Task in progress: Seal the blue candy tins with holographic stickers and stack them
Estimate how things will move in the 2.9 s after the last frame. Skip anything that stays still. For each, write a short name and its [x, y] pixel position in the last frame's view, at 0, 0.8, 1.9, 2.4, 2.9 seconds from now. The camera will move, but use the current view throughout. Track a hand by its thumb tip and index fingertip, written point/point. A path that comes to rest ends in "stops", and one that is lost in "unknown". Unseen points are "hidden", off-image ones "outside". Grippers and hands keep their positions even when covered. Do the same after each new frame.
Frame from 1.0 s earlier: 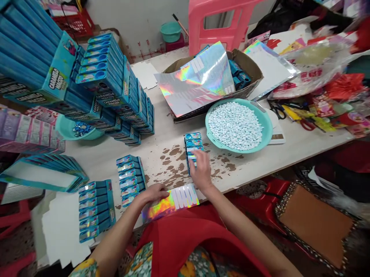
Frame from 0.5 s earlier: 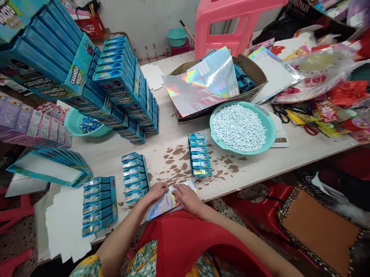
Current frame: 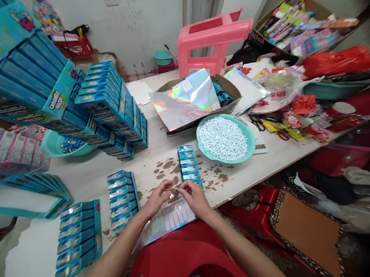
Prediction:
small holographic sticker: [175, 189] [185, 152] [187, 154] stops
small holographic sticker: hidden hidden hidden [161, 210] [178, 176]
left hand: [171, 190]/[173, 185] [179, 153]/[179, 150] [157, 209]/[156, 215] [157, 207]/[157, 212] [177, 177]/[178, 181]
right hand: [180, 188]/[181, 191] [191, 152]/[192, 152] [163, 218]/[157, 207] [166, 210]/[165, 212] [182, 173]/[181, 175]

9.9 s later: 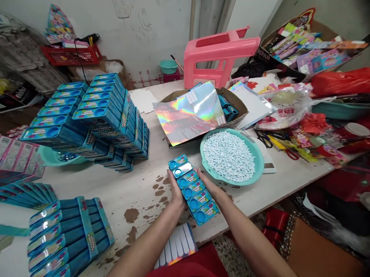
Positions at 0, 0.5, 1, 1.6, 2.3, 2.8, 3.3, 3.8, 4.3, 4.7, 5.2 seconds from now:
holographic sticker sheet: [175, 246] [175, 246] [175, 246] [174, 255] [166, 261] [180, 252] [180, 252] [172, 253] [174, 249] [175, 261] [175, 261]
tray of blue candy tins: [193, 189] [194, 189] [190, 177] [191, 175] [191, 175] [189, 176] [193, 173] stops
small holographic sticker: hidden hidden hidden hidden hidden hidden hidden hidden hidden [191, 233] [191, 200]
left hand: [172, 171]/[187, 167] [174, 175]/[192, 172] [169, 178]/[175, 179] [163, 240]/[161, 237] [161, 239]/[160, 243] [177, 171]/[191, 172] [177, 176]/[178, 174] [161, 235]/[159, 240] [160, 231]/[160, 235] [188, 232]/[188, 225] [185, 198]/[185, 196]

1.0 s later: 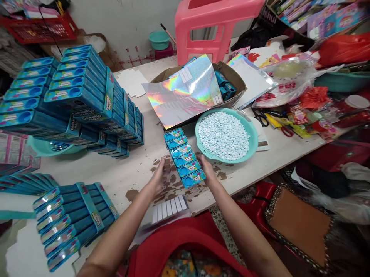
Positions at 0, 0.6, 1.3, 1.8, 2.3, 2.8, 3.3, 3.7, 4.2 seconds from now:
holographic sticker sheet: [168, 211] [170, 224] [163, 229] [175, 221] [175, 221] [169, 223] [170, 219] [170, 228] [170, 228]
small holographic sticker: hidden hidden hidden hidden hidden hidden hidden [182, 206] [183, 178]
left hand: [163, 160]/[169, 161] [161, 213]/[160, 211] [159, 213]/[158, 216] [170, 153]/[184, 153] [171, 157]/[172, 156] [159, 209]/[158, 214] [158, 206]/[158, 209] [179, 205]/[180, 200] [177, 177]/[178, 175]
right hand: [206, 163]/[200, 163] [183, 205]/[183, 202] [167, 214]/[164, 209] [202, 170]/[190, 167] [203, 180]/[197, 176] [165, 220]/[158, 209] [167, 223]/[168, 224] [187, 206]/[190, 210] [191, 175]/[192, 177]

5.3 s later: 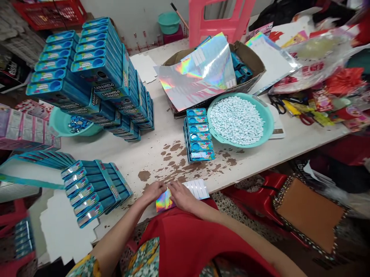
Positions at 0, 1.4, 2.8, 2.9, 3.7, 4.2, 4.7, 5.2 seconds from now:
small holographic sticker: hidden hidden [173, 182] [179, 176] [196, 136] stops
small holographic sticker: hidden hidden hidden hidden hidden hidden [161, 189] [178, 173]
left hand: [166, 188]/[164, 192] [186, 149]/[187, 143] [164, 173]/[168, 168] [179, 179]/[181, 172] [188, 139]/[186, 134] [161, 193]/[160, 192] [160, 189]/[158, 192] [175, 171]/[177, 165]
right hand: [172, 196]/[166, 187] [205, 143]/[211, 136] [178, 180]/[180, 183] [184, 175]/[186, 178] [204, 133]/[208, 130] [177, 181]/[172, 179] [166, 200]/[161, 197] [181, 172]/[183, 175]

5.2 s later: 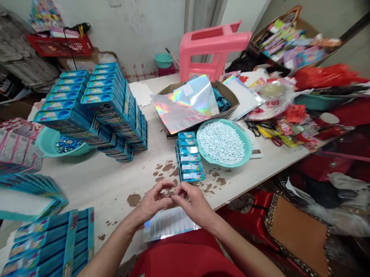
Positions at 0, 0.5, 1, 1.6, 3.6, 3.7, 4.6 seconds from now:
holographic sticker sheet: [172, 224] [172, 224] [172, 224] [175, 218] [178, 215] [176, 219] [162, 248]
small holographic sticker: [172, 195] [186, 149] [186, 149] [189, 150] [189, 150] [189, 150] hidden
left hand: [169, 194]/[172, 187] [183, 147]/[183, 146] [182, 165]/[184, 152] [150, 219]/[147, 222] [157, 177]/[156, 177] unknown
right hand: [176, 195]/[178, 198] [193, 147]/[193, 149] [194, 144]/[197, 147] [152, 226]/[148, 215] [208, 182]/[209, 182] [203, 204]/[204, 212] outside

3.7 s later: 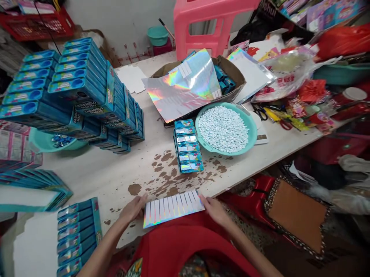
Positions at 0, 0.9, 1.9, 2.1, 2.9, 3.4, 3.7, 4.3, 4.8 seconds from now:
holographic sticker sheet: [173, 208] [159, 236] [194, 263] [206, 261] [224, 270] outside outside [236, 273] [218, 262]
right hand: [200, 193]/[202, 200] outside [219, 225]/[217, 205] [231, 228]/[226, 207] [250, 237]/[241, 215] [267, 264]/[259, 230] [271, 264]/[261, 237] [258, 241]/[252, 223] [217, 242]/[214, 237]

